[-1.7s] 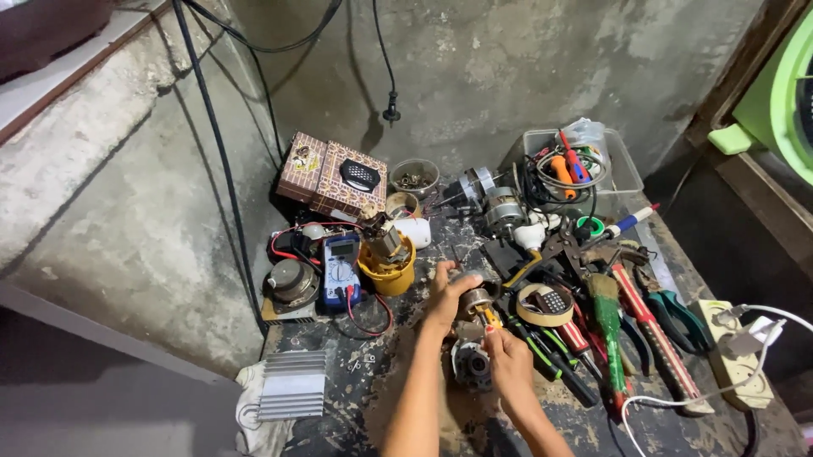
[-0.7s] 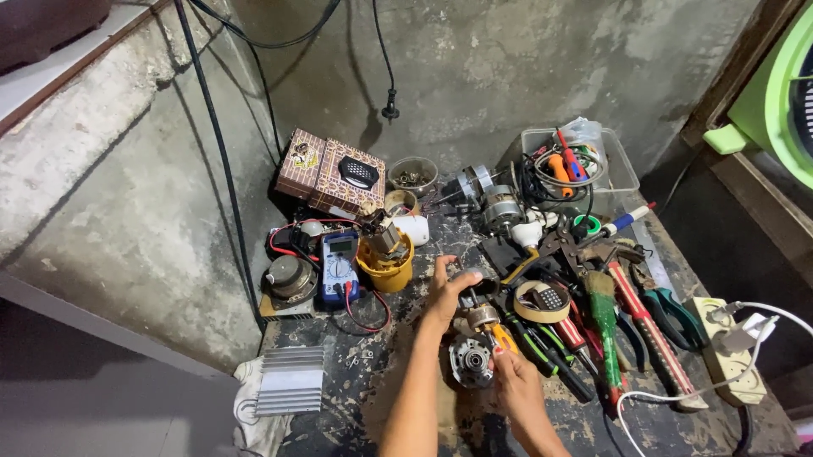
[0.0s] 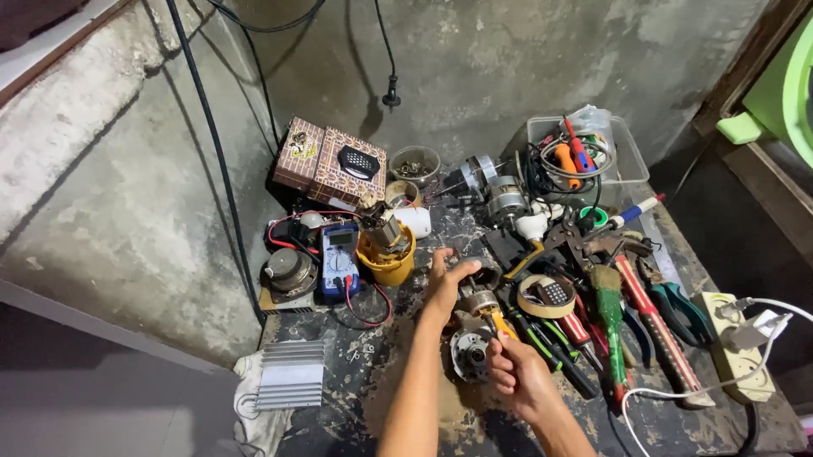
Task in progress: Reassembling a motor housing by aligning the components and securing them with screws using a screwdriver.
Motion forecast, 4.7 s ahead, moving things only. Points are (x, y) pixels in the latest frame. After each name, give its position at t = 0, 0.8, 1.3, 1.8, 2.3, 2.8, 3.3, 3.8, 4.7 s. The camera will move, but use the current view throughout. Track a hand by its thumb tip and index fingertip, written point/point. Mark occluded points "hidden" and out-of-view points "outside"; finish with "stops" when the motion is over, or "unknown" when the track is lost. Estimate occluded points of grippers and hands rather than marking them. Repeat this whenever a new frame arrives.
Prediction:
metal rotor with shaft: (481, 302) (477, 292) (477, 292) (483, 309) (474, 287) (480, 301) (483, 308) (476, 289) (480, 292)
right hand: (498, 333)/(497, 351) (495, 321)/(481, 331) (494, 320)/(485, 339) (499, 345)/(487, 359) (488, 319)/(480, 333) (496, 335)/(486, 350) (501, 341)/(491, 358) (491, 325)/(486, 338) (493, 323)/(487, 337)

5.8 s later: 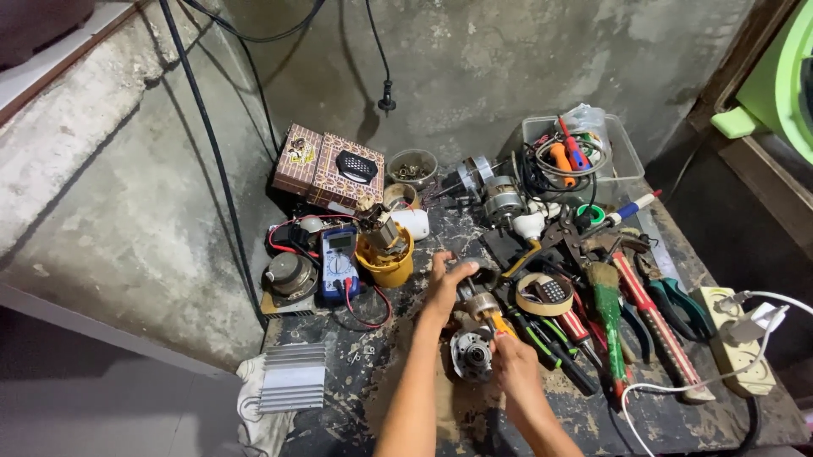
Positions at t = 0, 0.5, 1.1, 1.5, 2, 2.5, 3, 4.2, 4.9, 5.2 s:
left hand: (476, 266)/(457, 258) (477, 268)/(458, 259) (480, 269)/(460, 258) (473, 262)/(454, 256) (476, 269)/(458, 259) (476, 269)/(459, 257) (474, 267)/(455, 258) (471, 263)/(443, 250) stops
right hand: (498, 340)/(494, 355) (491, 328)/(486, 346) (500, 346)/(493, 368) (503, 333)/(501, 352) (491, 325)/(484, 348) (497, 344)/(491, 369) (502, 333)/(502, 360) (498, 327)/(497, 354) (498, 312)/(501, 340) (498, 311)/(497, 339)

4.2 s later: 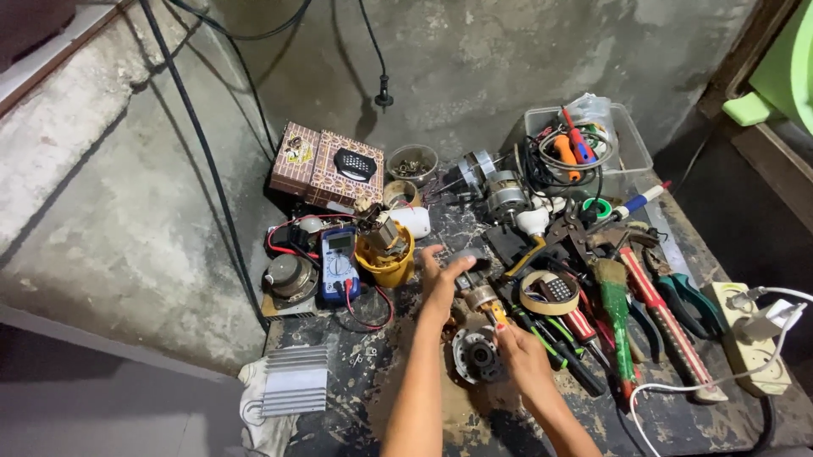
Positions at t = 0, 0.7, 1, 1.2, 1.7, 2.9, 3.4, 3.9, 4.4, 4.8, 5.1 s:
right hand: (502, 326)/(501, 354) (502, 310)/(505, 339) (502, 310)/(500, 338) (485, 304)/(491, 331) (497, 316)/(498, 347) (497, 325)/(498, 353) (500, 328)/(499, 360) (490, 310)/(491, 339) (497, 331)/(503, 364) (498, 331)/(501, 363) (487, 305)/(489, 336)

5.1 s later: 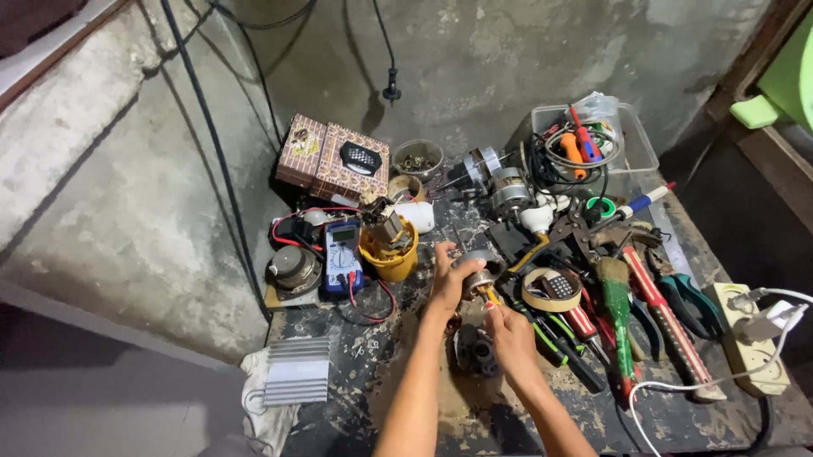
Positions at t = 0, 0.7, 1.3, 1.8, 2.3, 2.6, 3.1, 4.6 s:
metal rotor with shaft: (480, 281) (488, 302) (481, 283) (488, 301) (487, 289) (482, 280) (484, 293) (489, 302)
right hand: (491, 301)/(492, 332) (500, 333)/(504, 367) (491, 305)/(499, 335) (500, 332)/(502, 363) (495, 316)/(498, 345) (494, 306)/(500, 332) (497, 321)/(503, 351) (500, 335)/(503, 367)

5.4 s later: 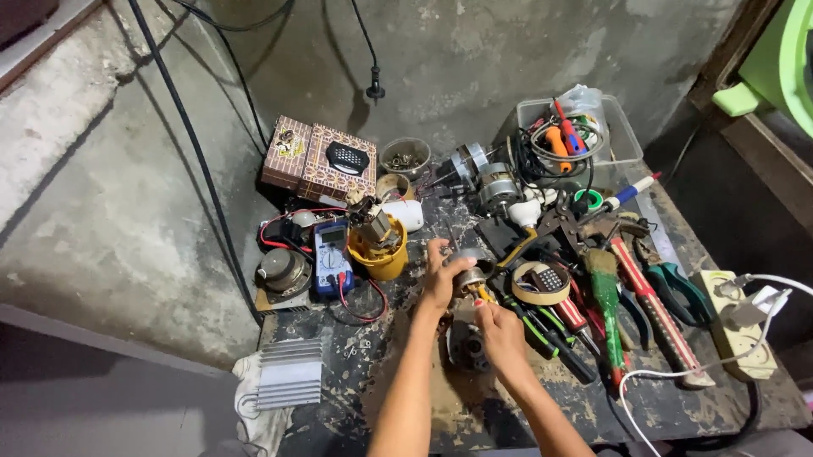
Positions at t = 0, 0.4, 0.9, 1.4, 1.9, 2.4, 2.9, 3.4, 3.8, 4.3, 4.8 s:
metal rotor with shaft: (470, 278) (475, 287) (480, 301) (478, 283) (482, 300) (482, 292) (479, 287) (482, 302) (477, 282) (478, 289) (481, 302)
right hand: (482, 302)/(487, 329) (486, 314)/(491, 344) (491, 334)/(493, 366) (488, 308)/(492, 338) (493, 330)/(503, 362) (493, 318)/(495, 348) (490, 315)/(502, 345) (494, 336)/(499, 367) (488, 308)/(490, 336) (488, 317)/(499, 349) (491, 336)/(497, 367)

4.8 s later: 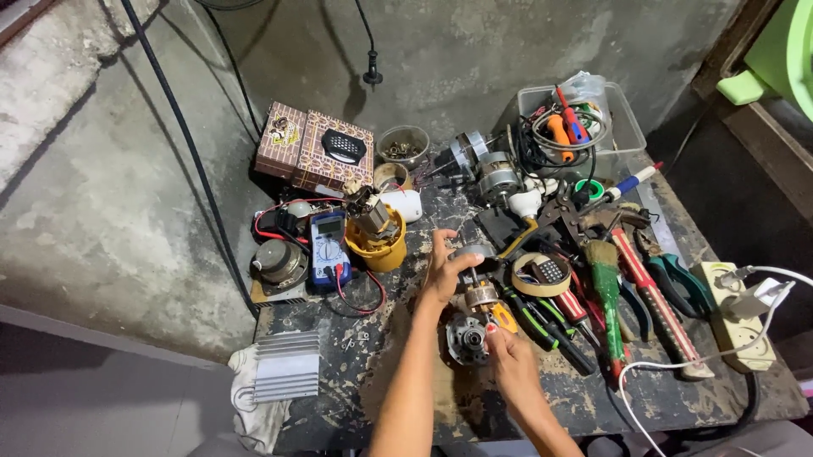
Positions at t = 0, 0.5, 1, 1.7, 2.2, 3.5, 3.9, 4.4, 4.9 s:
metal rotor with shaft: (480, 294) (476, 275) (475, 283) (476, 278) (469, 280) (475, 282) (481, 291) (476, 275) (482, 290)
right hand: (490, 328)/(496, 359) (485, 298)/(491, 330) (486, 310)/(493, 344) (487, 305)/(492, 337) (484, 305)/(491, 337) (490, 308)/(497, 340) (494, 317)/(501, 349) (489, 301)/(497, 331) (495, 318)/(502, 350)

